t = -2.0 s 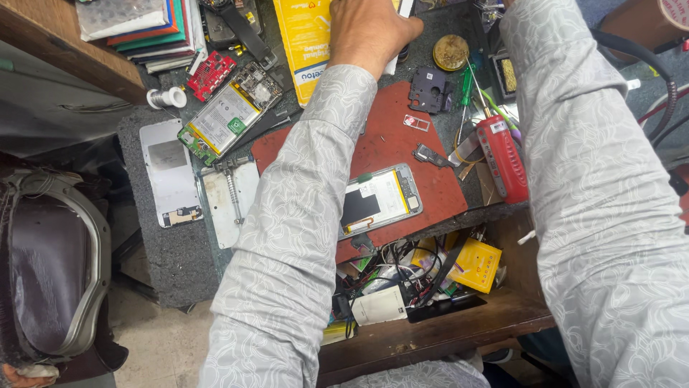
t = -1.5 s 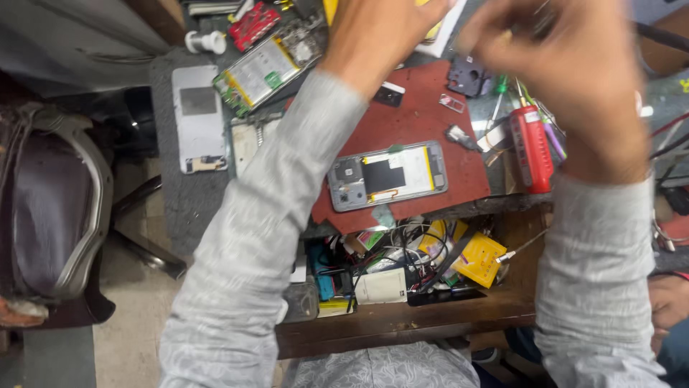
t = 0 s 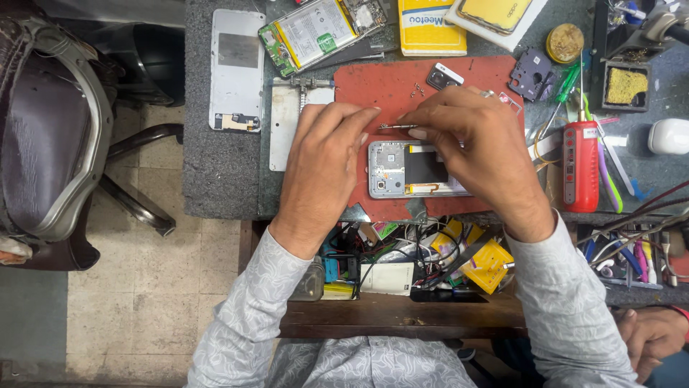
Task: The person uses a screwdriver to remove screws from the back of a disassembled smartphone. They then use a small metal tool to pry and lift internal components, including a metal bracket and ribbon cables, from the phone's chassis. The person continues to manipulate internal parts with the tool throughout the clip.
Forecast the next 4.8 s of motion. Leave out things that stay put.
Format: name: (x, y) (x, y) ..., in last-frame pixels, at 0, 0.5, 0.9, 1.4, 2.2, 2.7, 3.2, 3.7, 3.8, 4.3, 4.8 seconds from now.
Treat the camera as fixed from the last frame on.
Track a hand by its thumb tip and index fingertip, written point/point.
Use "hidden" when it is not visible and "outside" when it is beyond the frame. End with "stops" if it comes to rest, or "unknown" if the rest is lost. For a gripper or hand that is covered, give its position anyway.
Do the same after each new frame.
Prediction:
silver precision screwdriver with red cap: (407, 127) (423, 144) (434, 168) (436, 172) (447, 173) (441, 173) (444, 158) (453, 137) (448, 133) (440, 128) (425, 132)
left hand: (366, 137)/(376, 109) (400, 152)/(406, 131) (408, 168)/(413, 151) (398, 160)/(407, 155) (387, 151)/(360, 133) (394, 156)/(370, 130) (391, 170)/(371, 108) (410, 206)/(392, 128) (409, 206)/(392, 126) (407, 197)/(390, 124) (391, 143)/(402, 97)
right hand: (426, 132)/(408, 118) (445, 153)/(432, 137) (450, 174)/(441, 159) (449, 180)/(442, 166) (437, 182)/(441, 162) (441, 180)/(441, 163) (456, 169)/(458, 156) (445, 139)/(472, 102) (440, 136)/(461, 101) (428, 132)/(441, 93) (435, 131)/(428, 99)

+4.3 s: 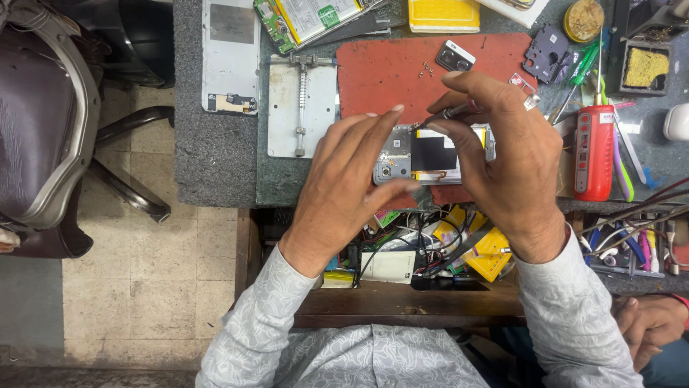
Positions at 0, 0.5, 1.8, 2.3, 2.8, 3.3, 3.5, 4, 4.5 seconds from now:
silver precision screwdriver with red cap: (450, 112) (434, 116) (434, 120) (458, 111) (474, 115) (487, 129) (484, 130) (486, 137) (489, 132)
left hand: (411, 185)/(395, 107) (395, 127)/(409, 78) (387, 132)/(394, 112) (401, 139)/(398, 125) (378, 115)/(367, 123) (393, 146)/(390, 141) (398, 150)/(393, 143) (398, 147)/(392, 146) (396, 149)/(380, 114)
right hand: (436, 116)/(453, 73) (443, 115)/(439, 79) (440, 110)/(442, 71) (436, 118)/(473, 68) (458, 116)/(516, 67) (480, 129)/(529, 93) (474, 129)/(521, 103) (473, 133)/(517, 122) (475, 127)/(525, 110)

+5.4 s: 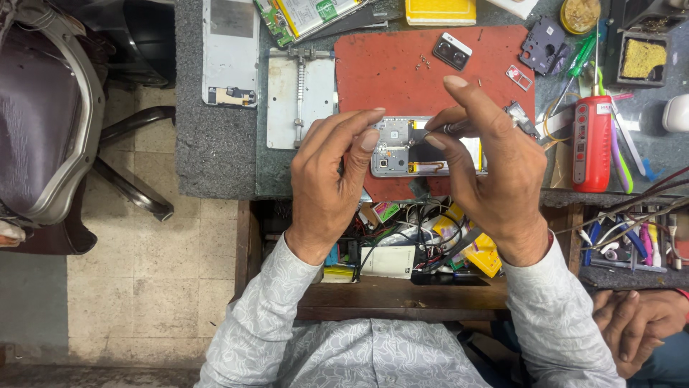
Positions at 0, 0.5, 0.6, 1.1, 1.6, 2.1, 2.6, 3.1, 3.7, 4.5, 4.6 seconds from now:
silver precision screwdriver with red cap: (450, 128) (437, 134) (429, 141) (427, 134) (432, 132) (434, 125) (475, 124) (471, 130) (467, 143) (460, 157) (455, 158)
left hand: (376, 136)/(378, 113) (374, 133)/(380, 113) (376, 134)/(381, 112) (380, 135)/(383, 118) (378, 135)/(382, 118) (377, 136)/(382, 118) (405, 164)/(407, 144) (403, 163)/(404, 149) (391, 161)/(400, 148) (360, 137)/(369, 142) (361, 138)/(369, 141)
right hand: (436, 132)/(458, 88) (436, 138)/(434, 100) (426, 140)/(432, 109) (431, 135)/(422, 99) (434, 130)/(430, 101) (427, 132)/(431, 93) (443, 124)/(502, 78) (445, 124)/(503, 84) (431, 134)/(495, 100) (454, 159)/(508, 159) (448, 157)/(500, 161)

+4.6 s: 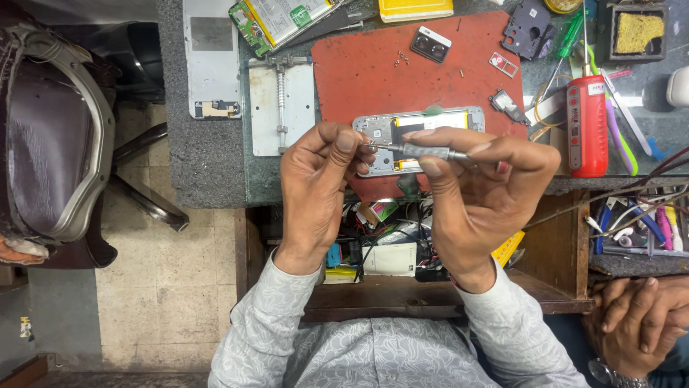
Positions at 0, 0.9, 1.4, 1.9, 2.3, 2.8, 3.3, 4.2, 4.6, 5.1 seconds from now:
silver precision screwdriver with red cap: (439, 153) (455, 139) (409, 128) (388, 130) (385, 135) (386, 129) (387, 124) (439, 120) (435, 118) (447, 119)
left hand: (348, 139)/(358, 142) (351, 145)/(352, 120) (391, 183)/(357, 112) (387, 180)/(358, 112) (386, 179)/(358, 111) (383, 177)/(357, 115) (382, 173)/(357, 120) (369, 159)/(366, 149) (357, 150)/(355, 150) (350, 147)/(349, 136)
right hand: (432, 153)/(485, 153) (441, 137)/(490, 107) (409, 128)/(408, 90) (403, 134)/(384, 95) (401, 129)/(373, 97) (388, 130)/(365, 105) (395, 131)/(387, 74) (409, 117)/(461, 71) (415, 113)/(460, 73) (437, 116)/(481, 90)

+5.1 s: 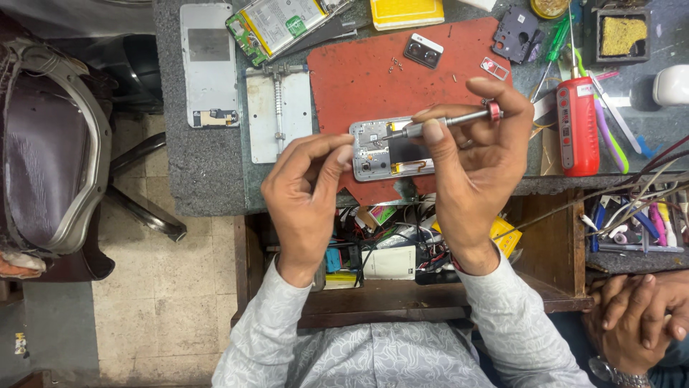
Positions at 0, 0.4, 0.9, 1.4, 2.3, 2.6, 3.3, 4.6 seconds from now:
silver precision screwdriver with red cap: (441, 123) (427, 130) (428, 128) (390, 146) hidden hidden (376, 136) (408, 153)
left hand: (347, 152)/(346, 141) (356, 160)/(353, 151) (352, 161)/(344, 127) (347, 163)/(349, 128) (342, 159)/(345, 132) (342, 159)/(346, 135) (342, 159)/(347, 136) (359, 166)/(360, 155)
right hand: (431, 120)/(474, 93) (423, 132)/(460, 105) (416, 133)/(459, 80) (391, 152)/(384, 104) (374, 153)/(354, 123) (360, 155)/(355, 122) (379, 144)/(370, 102) (407, 161)/(419, 116)

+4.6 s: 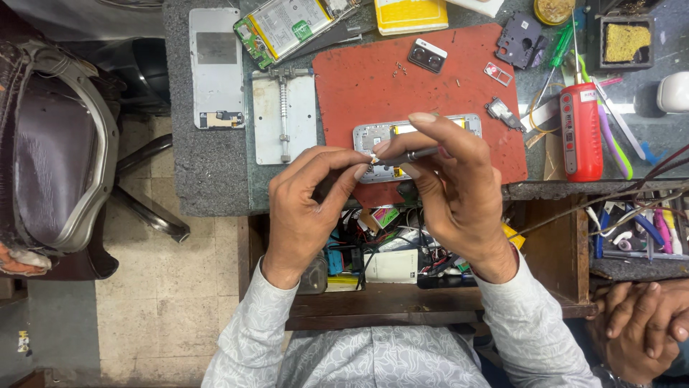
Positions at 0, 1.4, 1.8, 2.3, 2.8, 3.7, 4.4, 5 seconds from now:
silver precision screwdriver with red cap: (411, 156) (429, 148) (442, 139) (437, 153) (433, 166) (434, 170) (463, 166) (434, 166)
left hand: (362, 169)/(363, 158) (356, 165)/(359, 158) (355, 167)/(346, 157) (359, 166)/(330, 128) (360, 166)/(331, 129) (363, 167)/(326, 128) (352, 171)/(302, 117) (348, 163)/(325, 123)
right hand: (410, 164)/(422, 119) (417, 158)/(459, 110) (433, 146)/(480, 101) (428, 157)/(466, 132) (433, 166)/(465, 158) (441, 170)/(471, 166) (447, 167)/(496, 135) (425, 168)/(432, 136)

